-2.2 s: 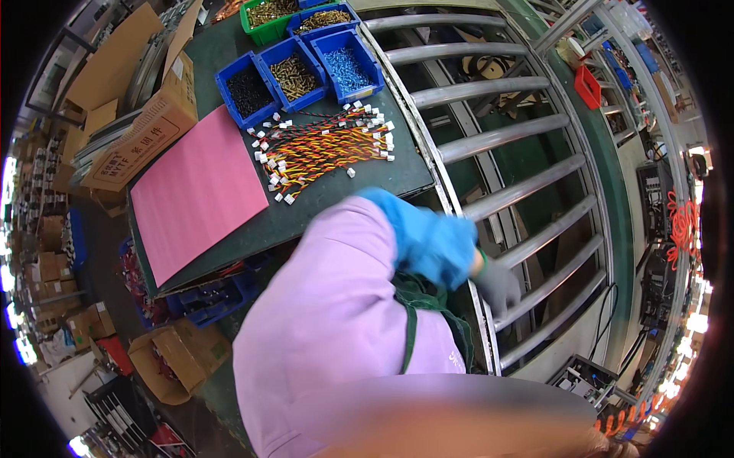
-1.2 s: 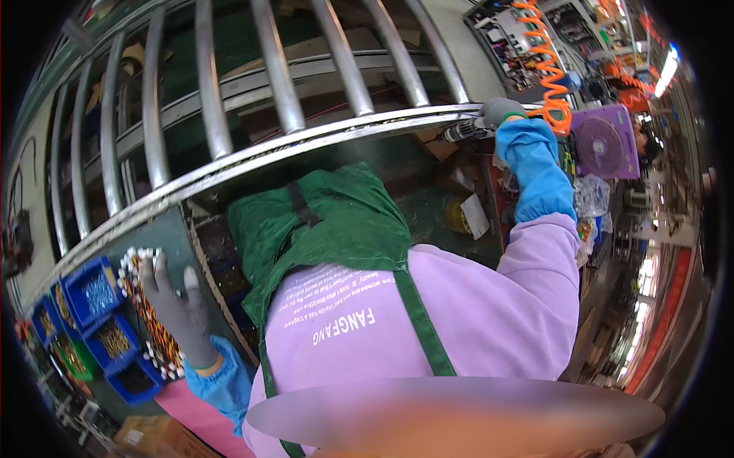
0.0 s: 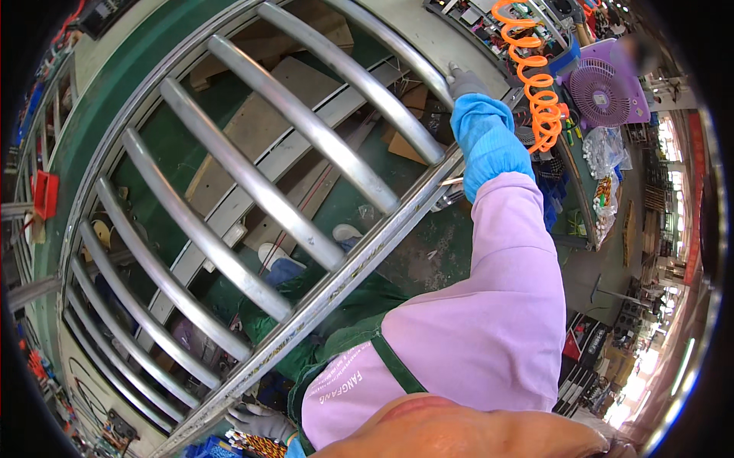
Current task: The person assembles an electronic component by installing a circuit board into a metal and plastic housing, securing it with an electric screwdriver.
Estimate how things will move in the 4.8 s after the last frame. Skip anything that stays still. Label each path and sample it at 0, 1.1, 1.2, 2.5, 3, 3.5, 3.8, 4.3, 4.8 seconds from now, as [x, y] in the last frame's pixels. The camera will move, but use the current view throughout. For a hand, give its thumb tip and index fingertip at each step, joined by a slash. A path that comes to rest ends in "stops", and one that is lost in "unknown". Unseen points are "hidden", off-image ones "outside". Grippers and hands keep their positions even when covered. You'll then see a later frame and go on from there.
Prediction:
left hand: [245, 404]/[224, 409] [245, 401]/[230, 399] [245, 400]/[229, 397] [396, 427]/[387, 428] [441, 385]/[442, 385] [444, 397]/[444, 395] [429, 404]/[427, 402] [411, 403]/[410, 398] [365, 421]/[358, 421]
right hand: [449, 77]/[451, 65] [456, 194]/[456, 186] [457, 193]/[457, 185] [252, 362]/[231, 360] outside outside outside outside outside

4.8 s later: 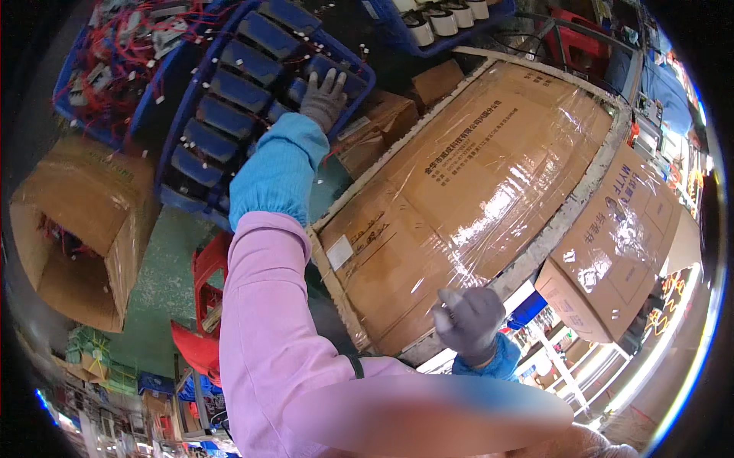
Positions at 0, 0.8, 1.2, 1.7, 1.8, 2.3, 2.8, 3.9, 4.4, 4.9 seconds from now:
gray and blue plastic housing with circuit board: [315, 89] [323, 77] [327, 83] [371, 105] [365, 105] [322, 189] [369, 455] [492, 444] [516, 439] [483, 453]
gray and blue plastic housing with circuit board: [338, 74] [347, 70] [347, 73] [364, 182] [360, 202] [376, 301] outside [509, 362] [522, 426] [522, 426]
left hand: [335, 108]/[345, 95] [328, 90]/[345, 72] [326, 103]/[343, 86] [315, 181]/[330, 159] [291, 203]/[308, 173] [253, 302]/[254, 268] outside outside [542, 450]/[563, 453] [496, 431]/[525, 385]
right hand: [439, 307]/[446, 295] [435, 313]/[443, 299] [436, 311]/[443, 298] [432, 300]/[440, 288] [430, 297]/[440, 284] [425, 275]/[433, 264] [464, 288]/[465, 238] [475, 343]/[470, 331] [498, 391]/[501, 370] [458, 425]/[476, 407]

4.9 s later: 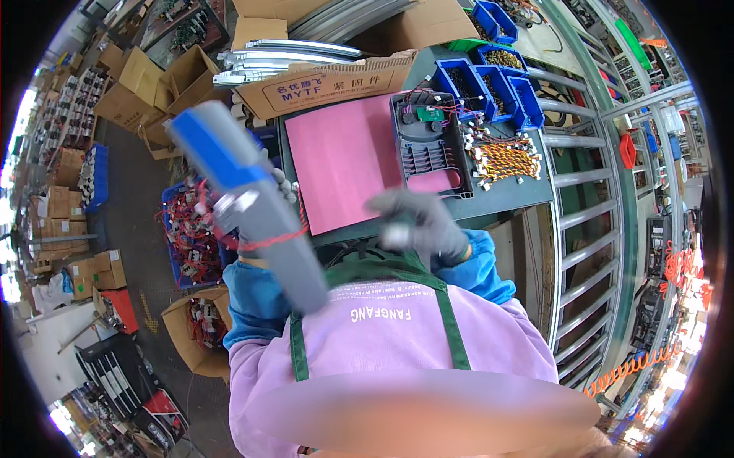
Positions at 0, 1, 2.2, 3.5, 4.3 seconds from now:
gray and blue plastic housing with circuit board: [252, 206] [370, 163] [381, 162] stops
gray and blue plastic housing with circuit board: [431, 144] [448, 146] [439, 138] stops
gray and blue plastic housing with circuit board: hidden hidden [254, 211] [190, 233] [303, 194]
left hand: [239, 187]/[266, 153] [343, 168]/[339, 163] [263, 211]/[268, 209] [218, 270]/[210, 258] [290, 250]/[292, 235]
right hand: [386, 241]/[377, 204] [426, 147]/[423, 120] [281, 186]/[283, 178] [262, 190]/[262, 181] [382, 215]/[367, 201]

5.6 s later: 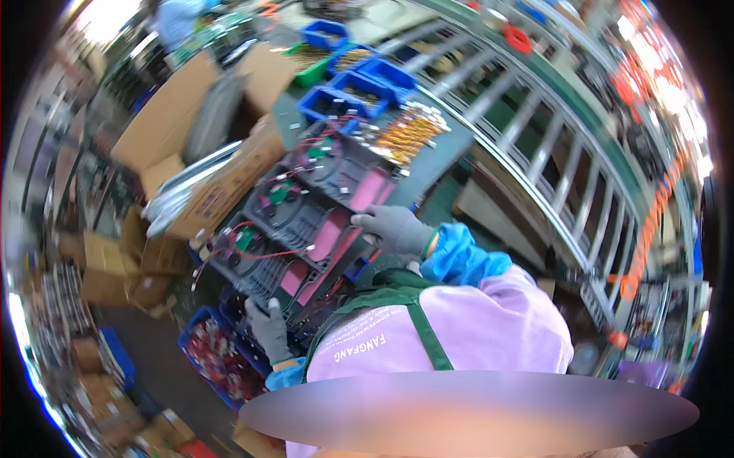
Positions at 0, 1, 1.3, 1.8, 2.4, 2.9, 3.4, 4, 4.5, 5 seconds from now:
silver power screwdriver with orange coiled hose: [596, 309] [560, 248] [521, 213] [480, 211] [470, 222] [472, 228] [462, 213] [433, 187] [437, 192] [436, 194]
left hand: [274, 303]/[250, 301] [433, 229]/[429, 212] [484, 236]/[479, 213] [455, 209]/[453, 201] [321, 111]/[319, 107] [328, 117]/[321, 115] [328, 93]/[324, 91] [348, 134]/[357, 132] [355, 136]/[367, 132] [356, 136]/[364, 131]
right hand: [369, 238]/[355, 222] [568, 241]/[567, 237] [532, 226]/[524, 205] [487, 204]/[456, 224] [477, 243]/[469, 214] [479, 244]/[472, 224] [471, 236]/[464, 207] [448, 222]/[429, 179] [452, 227]/[431, 184] [456, 224]/[428, 186]

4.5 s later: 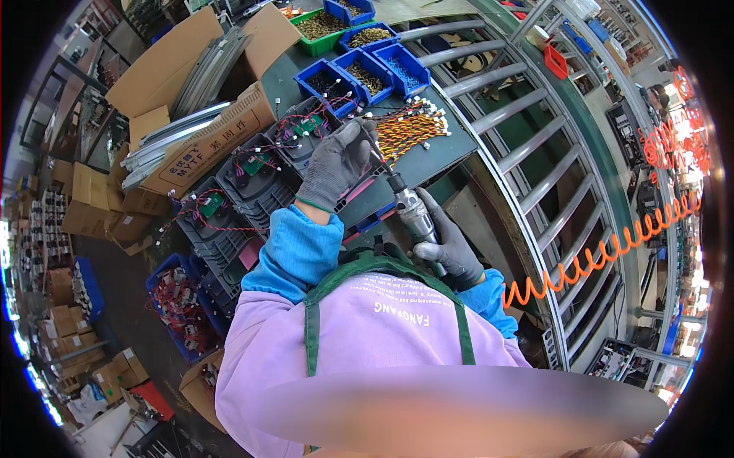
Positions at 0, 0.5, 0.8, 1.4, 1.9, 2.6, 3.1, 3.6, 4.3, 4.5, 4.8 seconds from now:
silver power screwdriver with orange coiled hose: [413, 214] [413, 215] [395, 201] [379, 196] [371, 208] [369, 221] [383, 219] [405, 199] [400, 203] stops
long flat metal bar: hidden hidden hidden [184, 123] [186, 121] [188, 121] [194, 102] [226, 62] [193, 34] [209, 33] [254, 39]
left hand: [350, 123]/[365, 121] [351, 124]/[362, 121] [334, 114]/[347, 108] [151, 148]/[154, 147] [161, 151]/[161, 142] [163, 139]/[166, 130] [175, 104]/[187, 88] [233, 59]/[229, 53] [186, 26]/[194, 22] [196, 24]/[200, 20] [257, 32]/[259, 32]
right hand: [420, 253]/[418, 196] [425, 251]/[414, 196] [403, 235]/[400, 180] [381, 223]/[395, 176] [370, 233]/[388, 187] [367, 249]/[385, 202] [382, 248]/[398, 204] [406, 226]/[417, 186] [400, 229]/[413, 191] stops

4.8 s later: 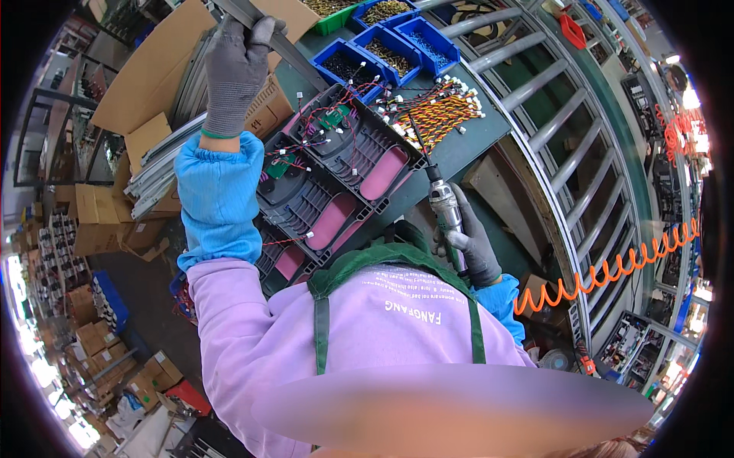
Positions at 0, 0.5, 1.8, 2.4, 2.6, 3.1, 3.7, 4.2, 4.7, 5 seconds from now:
silver power screwdriver with orange coiled hose: [445, 206] [444, 205] [449, 186] [430, 193] [421, 195] [413, 205] [427, 211] [418, 212] [395, 194] [374, 181]
long flat metal bar: [262, 27] [278, 25] [316, 137] [344, 166] [339, 129] [341, 130] [200, 122] [231, 105] [253, 108] [250, 116]
left hand: [269, 20]/[269, 20] [288, 21]/[286, 21] [315, 127]/[316, 116] [381, 187]/[364, 187] [382, 178]/[370, 168] [353, 133]/[357, 139] [224, 114]/[225, 109] [263, 107]/[258, 106] [279, 110]/[274, 113] [294, 122]/[285, 121]
right hand: [453, 237]/[452, 189] [451, 237]/[450, 188] [471, 221]/[435, 181] [464, 229]/[415, 202] [458, 236]/[408, 203] [438, 255]/[400, 204] [448, 244]/[418, 213] [431, 240]/[411, 209] [401, 220]/[395, 171] [376, 198]/[370, 160]

